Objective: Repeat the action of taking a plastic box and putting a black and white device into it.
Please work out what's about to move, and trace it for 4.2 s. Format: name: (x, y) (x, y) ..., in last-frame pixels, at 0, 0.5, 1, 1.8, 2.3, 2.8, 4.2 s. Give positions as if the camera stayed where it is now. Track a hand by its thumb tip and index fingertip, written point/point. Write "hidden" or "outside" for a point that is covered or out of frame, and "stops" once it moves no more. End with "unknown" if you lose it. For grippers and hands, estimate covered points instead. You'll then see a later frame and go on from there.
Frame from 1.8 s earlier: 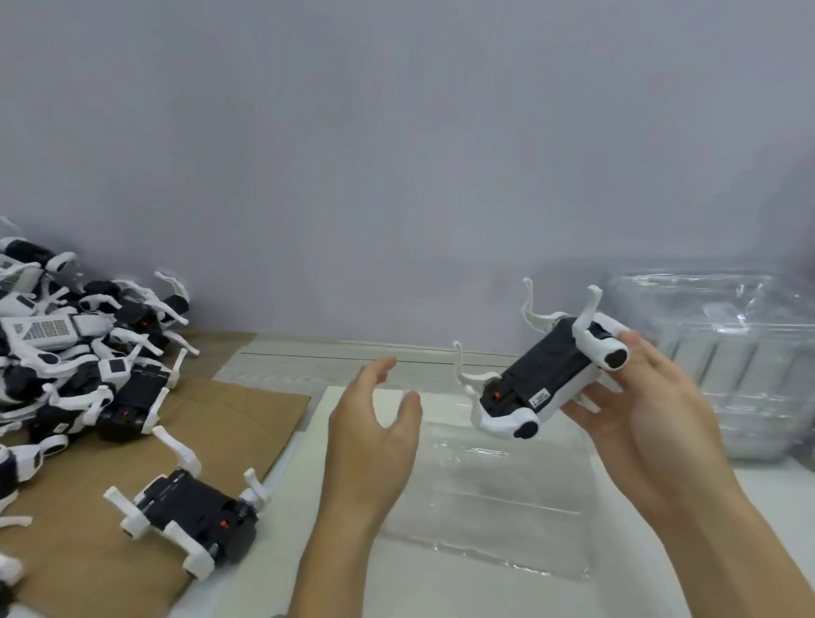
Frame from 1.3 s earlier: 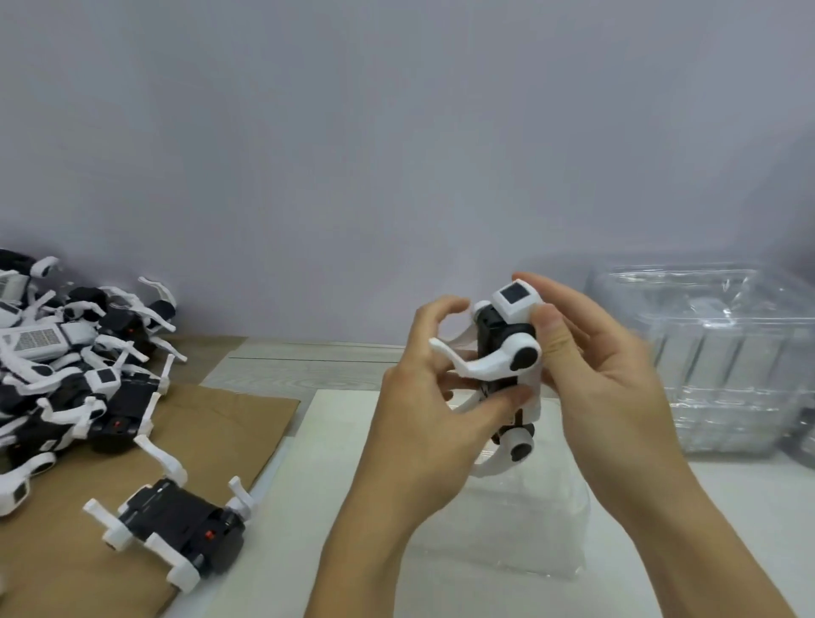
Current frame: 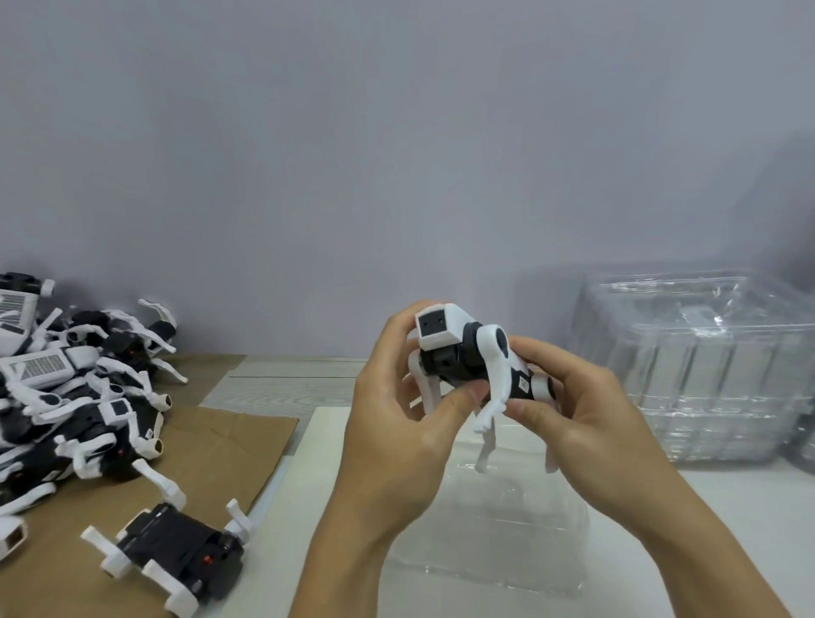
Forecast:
black and white robot dog: (481, 362) (481, 366) (548, 363) (477, 437) (477, 439) stops
clear plastic tray: (490, 510) (490, 510) (490, 510) (481, 517) (480, 521) (474, 520) (474, 510)
left hand: (489, 384)/(462, 314) (480, 391)/(459, 324) (421, 434)/(417, 396) (427, 438)/(432, 399) (427, 433)/(428, 394) (424, 408)/(425, 396) (429, 416)/(423, 396)
right hand: (505, 403)/(483, 356) (480, 395)/(476, 353) (541, 381)/(547, 356) (480, 455)/(469, 403) (477, 456)/(466, 413) (473, 453)/(460, 409) (477, 447)/(465, 403)

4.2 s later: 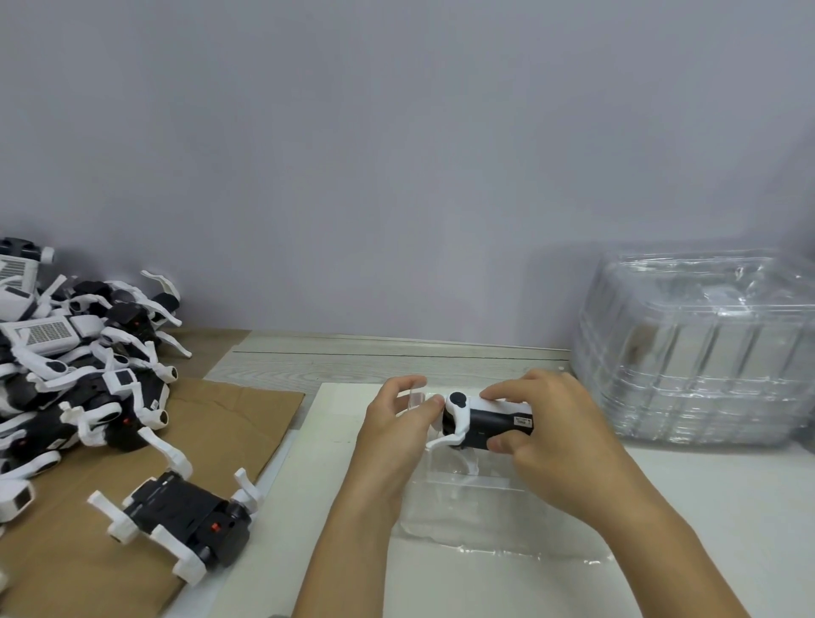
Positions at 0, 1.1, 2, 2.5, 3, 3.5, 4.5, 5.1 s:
black and white robot dog: (488, 423) (482, 438) (501, 440) (500, 442) (473, 431) (478, 433) (500, 440) (490, 429)
clear plastic tray: (494, 482) (494, 484) (509, 480) (509, 482) (504, 480) (501, 482) (506, 477) (496, 465)
left hand: (438, 393)/(433, 373) (432, 414)/(432, 373) (455, 394)/(432, 371) (440, 381)/(434, 374) (418, 374)/(433, 372) (424, 374)/(436, 376) (468, 396)/(463, 374) (470, 403)/(444, 353)
right hand: (488, 425)/(476, 381) (487, 430)/(475, 394) (529, 424)/(548, 426) (533, 425)/(550, 422) (430, 442)/(458, 420) (446, 444)/(453, 410) (534, 415)/(543, 391) (507, 421)/(525, 360)

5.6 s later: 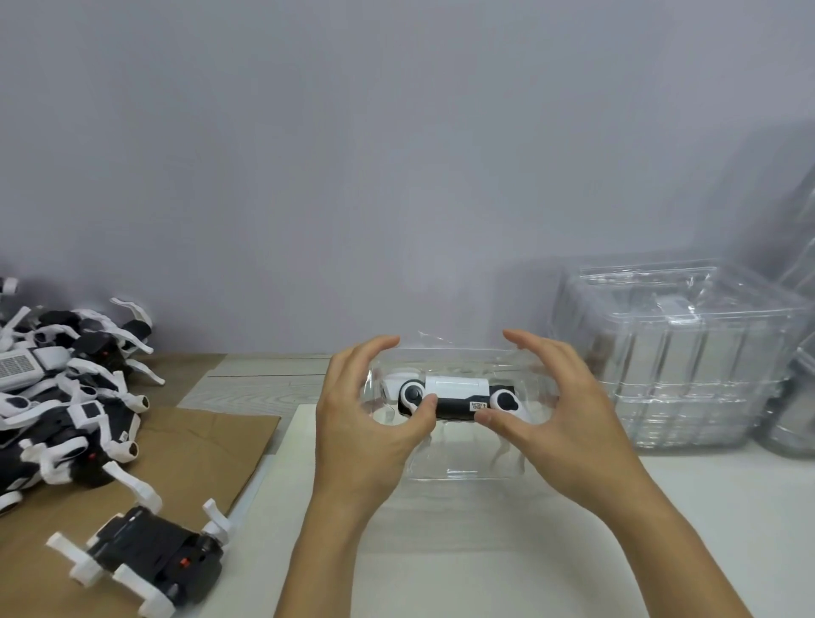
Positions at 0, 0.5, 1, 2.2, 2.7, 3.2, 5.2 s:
black and white robot dog: (455, 396) (456, 424) (467, 462) (427, 340) (428, 346) (430, 354) hidden
clear plastic tray: (458, 431) (460, 452) (478, 490) (435, 368) (421, 380) (401, 395) hidden
left hand: (432, 394)/(404, 339) (432, 402)/(407, 363) (522, 556)/(490, 421) (430, 368)/(412, 319) unknown
right hand: (474, 412)/(501, 329) (479, 415)/(512, 345) (478, 429)/(508, 381) (605, 338)/(561, 319) (591, 344)/(547, 330) (572, 344)/(536, 335) unknown

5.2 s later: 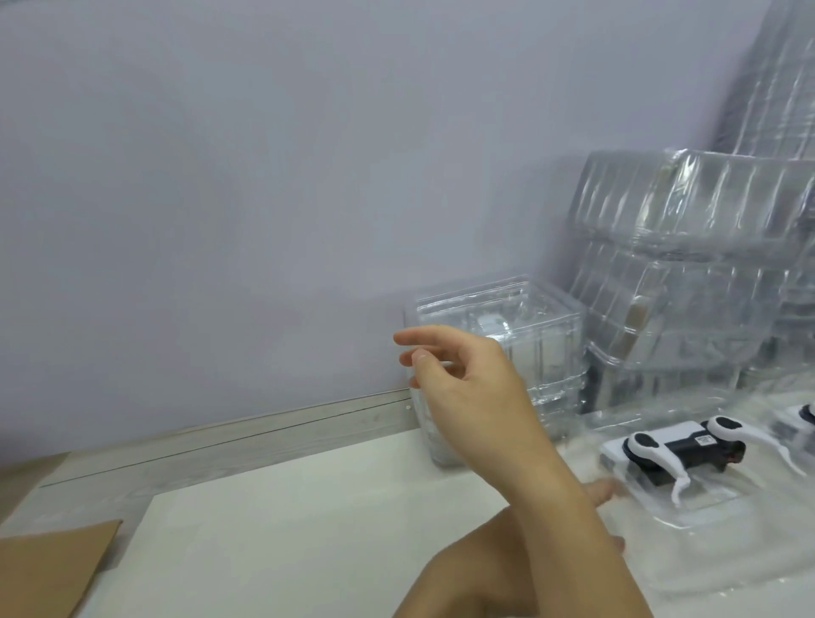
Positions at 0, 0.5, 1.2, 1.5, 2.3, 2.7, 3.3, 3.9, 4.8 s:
clear plastic tray: hidden hidden (509, 321) (506, 324) (433, 243) (216, 394) (264, 431) (82, 424) (142, 427)
clear plastic tray: hidden hidden hidden hidden (431, 249) (243, 391) (308, 421) (331, 419) (263, 430)

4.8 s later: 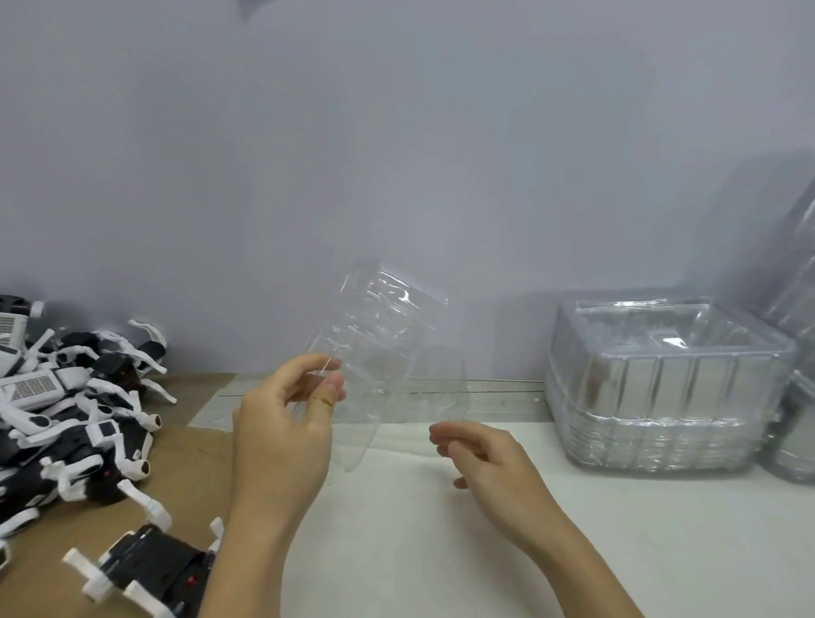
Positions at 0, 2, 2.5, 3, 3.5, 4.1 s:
clear plastic tray: (369, 357) (477, 494) (466, 501) (456, 509) stops
black and white robot dog: (155, 570) (155, 570) (138, 566) (408, 370) (471, 396) (430, 381)
left hand: (334, 376)/(344, 369) (379, 437)/(390, 422) unknown
right hand: (454, 445)/(426, 429) (291, 467)/(281, 417) (155, 591)/(191, 532) (463, 353)/(435, 384) (528, 365)/(489, 397) (481, 383)/(498, 316)

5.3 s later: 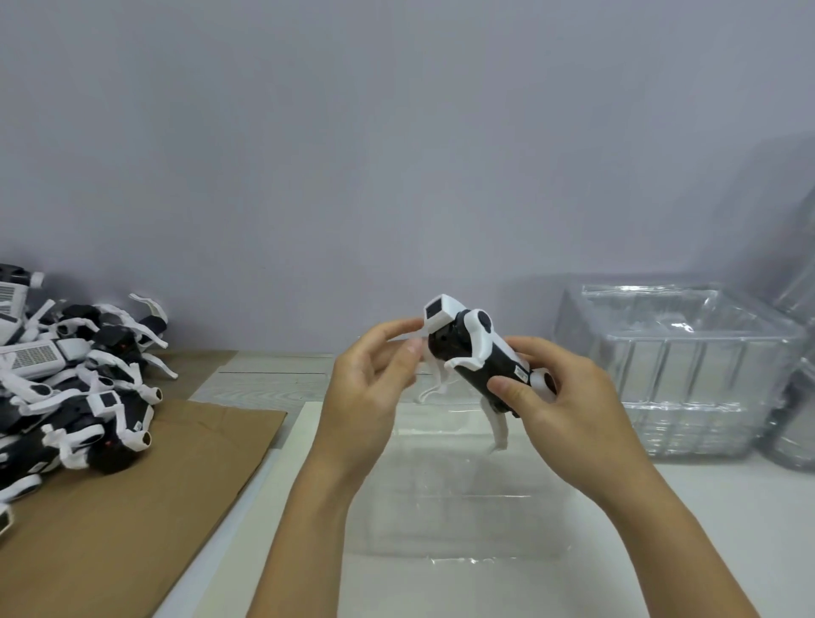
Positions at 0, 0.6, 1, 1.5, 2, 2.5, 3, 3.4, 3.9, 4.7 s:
black and white robot dog: (481, 357) (452, 423) (451, 429) (452, 441) (448, 447) (447, 449) (473, 441) (477, 449) (479, 452) (471, 444)
left hand: (420, 340)/(427, 323) (393, 405)/(415, 399) (395, 399)/(413, 404) (402, 407)/(408, 396) (397, 432)/(408, 404) (398, 441)/(406, 408) (463, 422)/(479, 405) (461, 435)/(485, 409) (467, 443)/(493, 417) (539, 446)/(512, 418)
right hand: (491, 379)/(481, 354) (468, 426)/(451, 397) (463, 427)/(449, 399) (465, 428)/(460, 411) (455, 430)/(444, 394) (455, 433)/(448, 394) (463, 439)/(448, 420) (502, 404)/(492, 392) (524, 428)/(499, 435) (532, 437)/(516, 406)

